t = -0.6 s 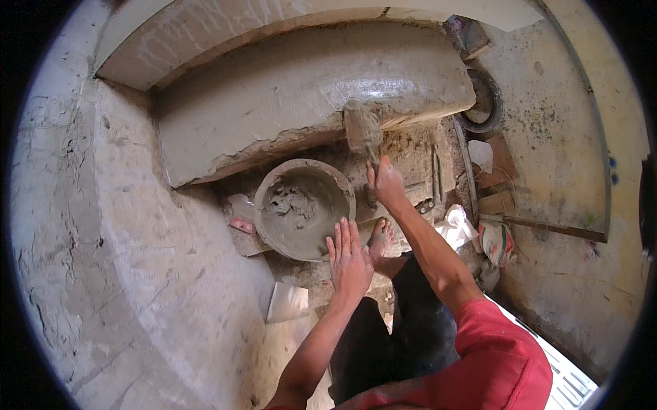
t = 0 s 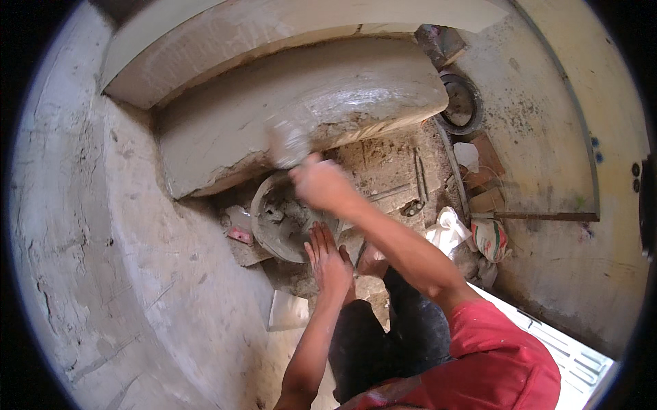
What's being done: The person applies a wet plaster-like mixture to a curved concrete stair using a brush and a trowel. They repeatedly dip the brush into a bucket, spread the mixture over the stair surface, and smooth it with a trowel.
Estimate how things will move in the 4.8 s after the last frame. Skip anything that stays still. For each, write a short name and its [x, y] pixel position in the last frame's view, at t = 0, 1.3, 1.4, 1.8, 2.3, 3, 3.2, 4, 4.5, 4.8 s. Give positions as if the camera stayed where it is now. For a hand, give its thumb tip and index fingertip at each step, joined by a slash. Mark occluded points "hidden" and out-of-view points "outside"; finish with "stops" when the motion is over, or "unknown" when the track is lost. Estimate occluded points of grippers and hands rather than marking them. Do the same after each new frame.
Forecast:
metal trowel with handle: [291, 147] [448, 115] [434, 101] [481, 157] [328, 223] [301, 233] [326, 226] [421, 146] [375, 107] [427, 94]
left hand: [340, 250]/[323, 225] [336, 213]/[319, 180] [336, 218]/[319, 185] [310, 230]/[287, 204] [260, 244]/[248, 231] [265, 247]/[262, 230] [258, 248]/[253, 231] [328, 166]/[318, 164] [328, 161]/[309, 164] [335, 160]/[318, 165]
right hand: [300, 170]/[311, 169] [459, 139]/[464, 140] [456, 123]/[461, 120] [491, 167]/[494, 160] [358, 244]/[362, 233] [318, 262]/[327, 247] [342, 259]/[349, 247] [433, 175]/[442, 169] [399, 133]/[401, 129] [428, 124]/[434, 119]

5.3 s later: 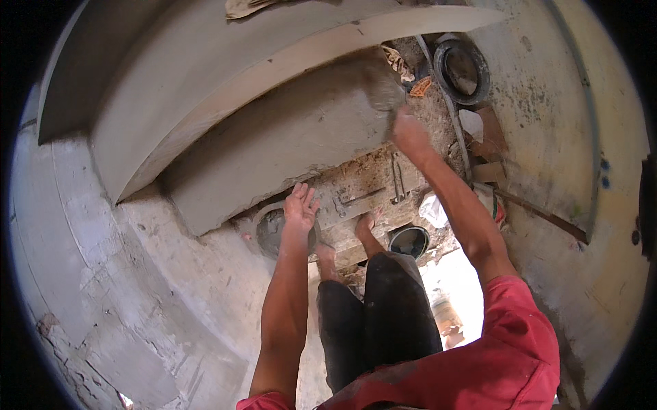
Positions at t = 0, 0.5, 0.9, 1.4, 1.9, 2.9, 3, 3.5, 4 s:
metal trowel with handle: [386, 94] [333, 146] [407, 94] [420, 136] [344, 110] [302, 235] [296, 230] stops
left hand: [301, 191]/[298, 183] [301, 189]/[298, 183] [300, 186]/[295, 184] [298, 185]/[295, 183] [302, 188]/[294, 185] [285, 263]/[283, 255] [285, 258]/[283, 250] [290, 257]/[285, 250] [294, 256]/[290, 249]
right hand: [391, 129]/[397, 121] [364, 176]/[372, 166] [422, 111]/[425, 115] [432, 162]/[437, 158] [353, 143]/[362, 141] [331, 245]/[331, 233] [325, 239]/[324, 228] [319, 245]/[322, 232] [319, 250]/[320, 234]

